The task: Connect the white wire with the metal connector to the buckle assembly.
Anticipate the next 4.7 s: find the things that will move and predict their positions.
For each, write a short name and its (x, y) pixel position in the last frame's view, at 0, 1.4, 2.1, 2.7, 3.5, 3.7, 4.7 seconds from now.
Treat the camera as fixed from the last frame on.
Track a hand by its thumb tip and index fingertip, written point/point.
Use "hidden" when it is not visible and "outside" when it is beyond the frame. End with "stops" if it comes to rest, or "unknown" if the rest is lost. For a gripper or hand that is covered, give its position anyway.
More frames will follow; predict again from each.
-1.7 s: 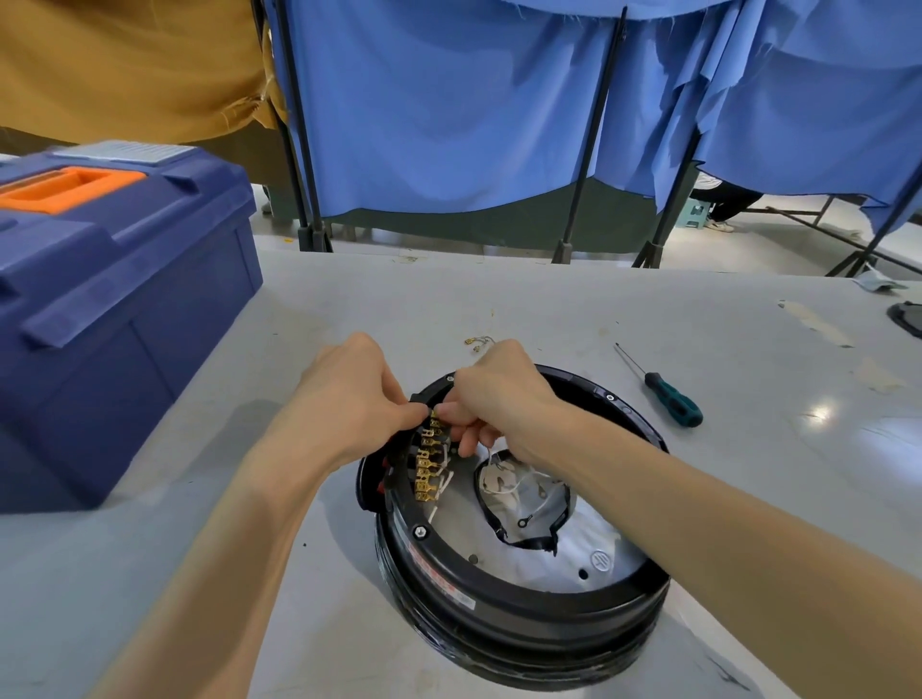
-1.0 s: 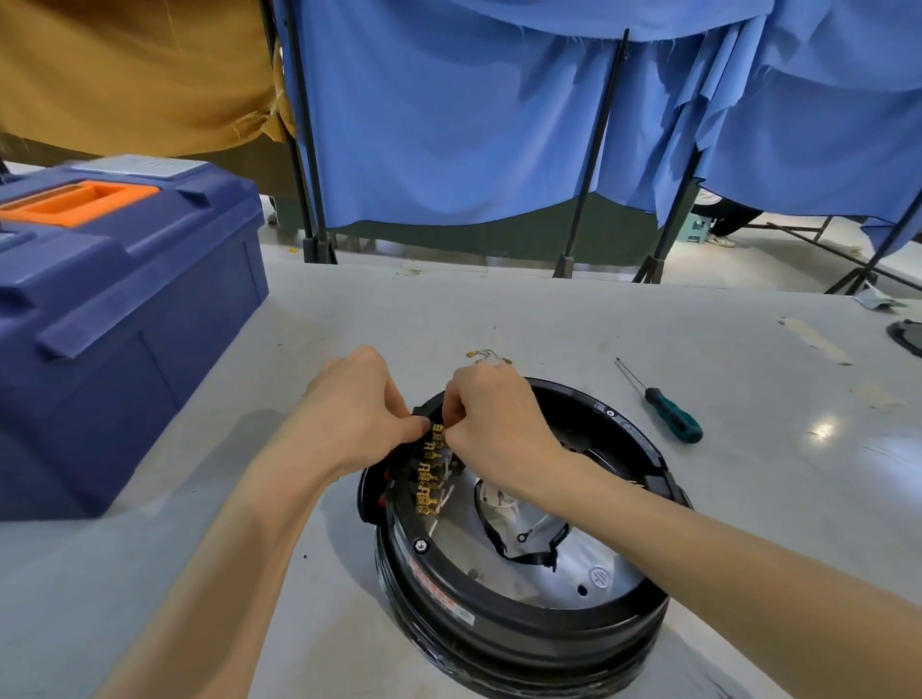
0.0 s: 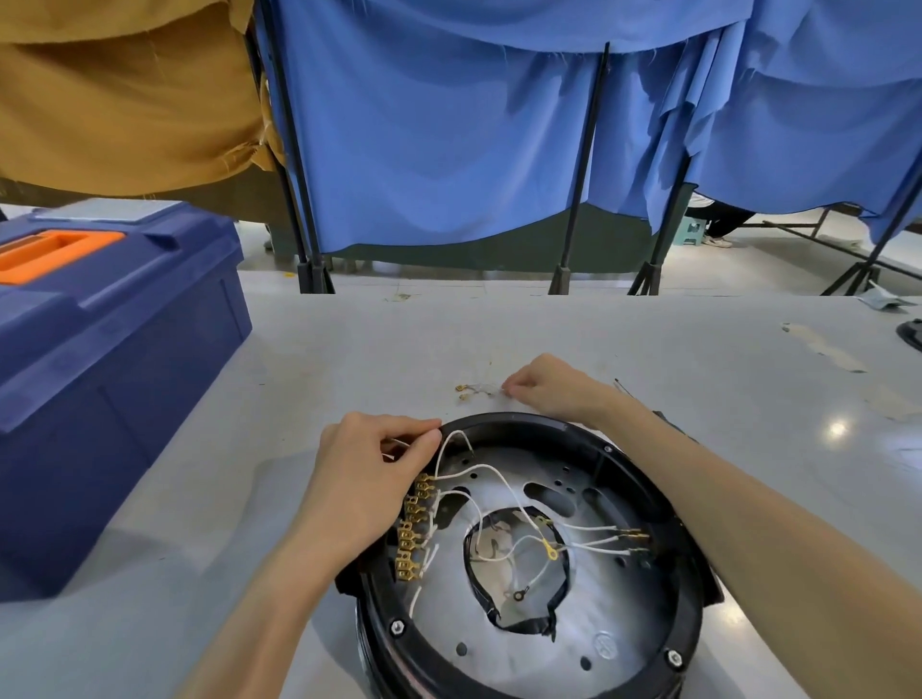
round black appliance base: (529, 566) (517, 592) (517, 592) (517, 592) (516, 600) stops
white wire with brass connectors: (487, 391) (474, 389) (452, 417) (439, 444) (425, 502) stops
left hand: (435, 429)/(445, 420) (472, 415)/(477, 400) (443, 428)/(440, 409) (437, 444)/(433, 458) (403, 478)/(355, 499) (402, 479)/(358, 499) (405, 480)/(362, 506)
right hand: (520, 390)/(523, 410) (478, 377)/(456, 364) (462, 417)/(456, 420) (439, 448)/(440, 441) (415, 501)/(418, 497) (419, 502)/(422, 503) (419, 504)/(425, 507)

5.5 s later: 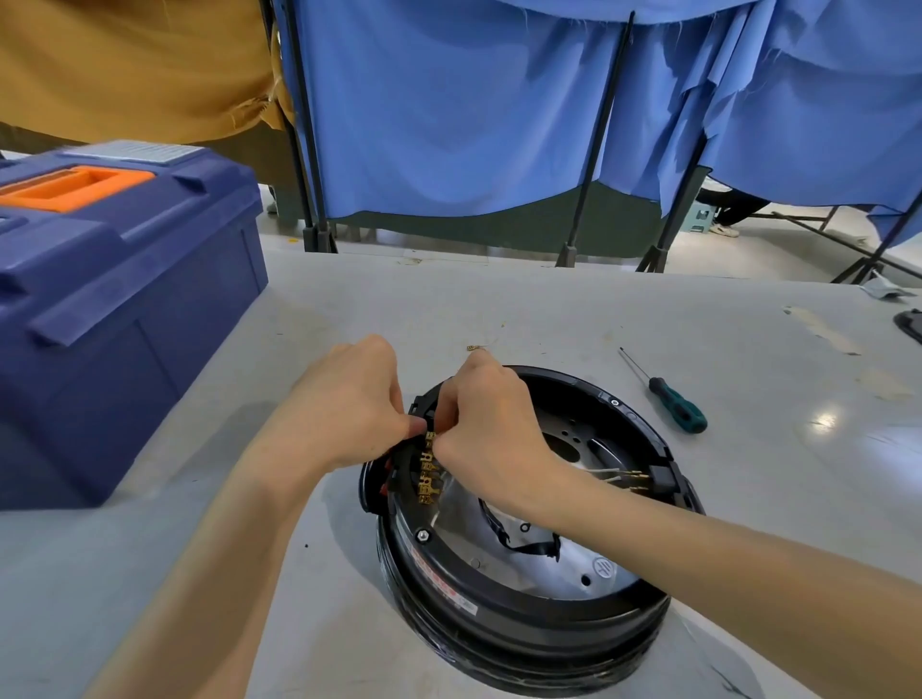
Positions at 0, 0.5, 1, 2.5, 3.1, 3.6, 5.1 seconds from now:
round black appliance base: (526, 526) (528, 510) (538, 491) (533, 508) (533, 508) (533, 508) (529, 530)
white wire with brass connectors: (436, 440) (474, 432) (474, 432) (474, 432) (474, 432) (474, 432) hidden
white wire with brass connectors: (474, 349) (474, 349) (480, 350) (481, 328) (490, 374) (471, 388) (445, 478)
left hand: (422, 418)/(388, 436) (443, 381)/(409, 413) (455, 375)/(450, 394) (465, 367)/(457, 353) (482, 380)/(483, 399) (457, 403)/(466, 394) (400, 429)/(383, 488)
right hand: (450, 438)/(442, 438) (487, 352)/(490, 362) (497, 349)/(471, 342) (479, 325)/(490, 326) (499, 378)/(505, 381) (492, 396)/(504, 401) (443, 466)/(452, 470)

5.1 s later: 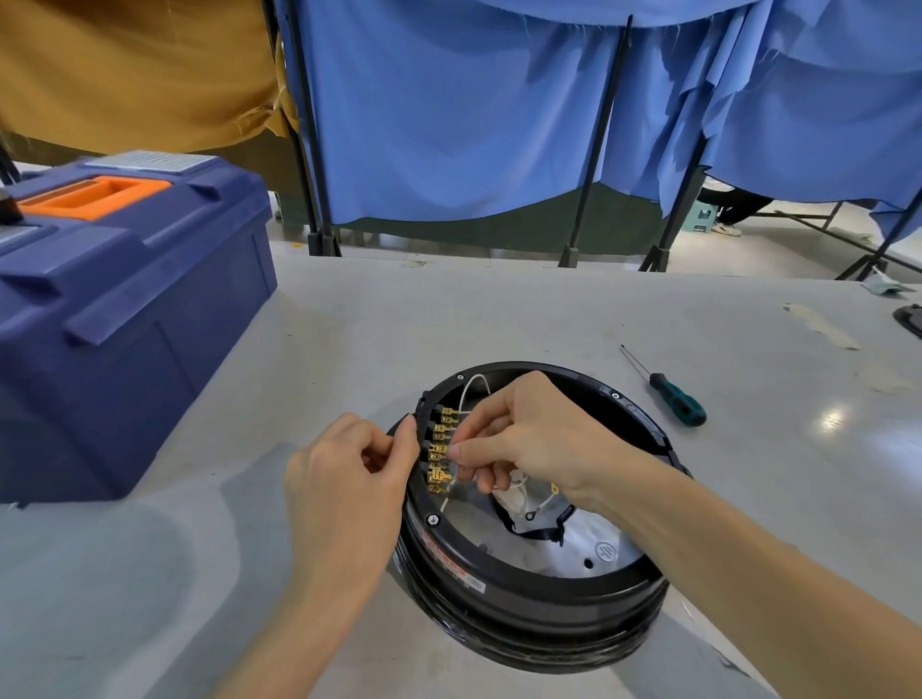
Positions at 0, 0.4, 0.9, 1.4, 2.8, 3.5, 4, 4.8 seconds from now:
right hand: (451, 456)/(459, 460) (444, 457)/(453, 459) (456, 437)/(461, 445) (425, 481)/(441, 470) (446, 463)/(455, 471) (451, 465)/(461, 470) (441, 467)/(456, 469) (439, 456)/(439, 458)

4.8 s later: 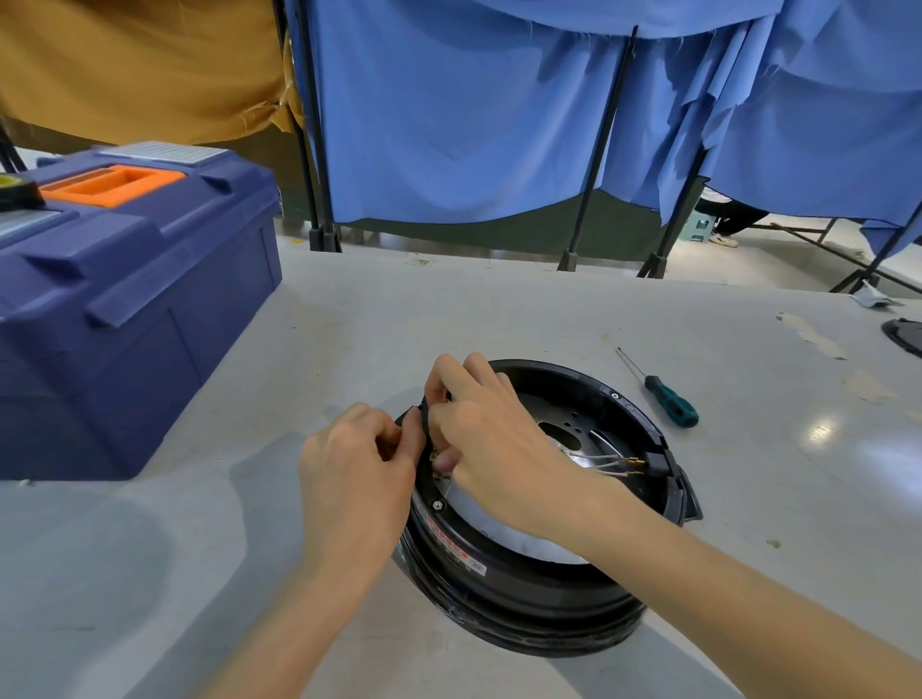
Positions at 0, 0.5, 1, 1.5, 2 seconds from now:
round black appliance base: (537, 507) (537, 507) (538, 508) (524, 488) (476, 410)
white wire with brass connectors: (444, 465) (445, 464) (461, 452) (463, 426) (463, 426)
left hand: (413, 411)/(392, 465) (426, 411)/(385, 480) (425, 417)/(388, 476) (426, 407)/(425, 406) (395, 364)/(369, 337)
right hand: (441, 446)/(443, 448) (460, 453)/(453, 460) (462, 448)/(461, 434) (617, 403)/(593, 383) (557, 338)/(555, 343)

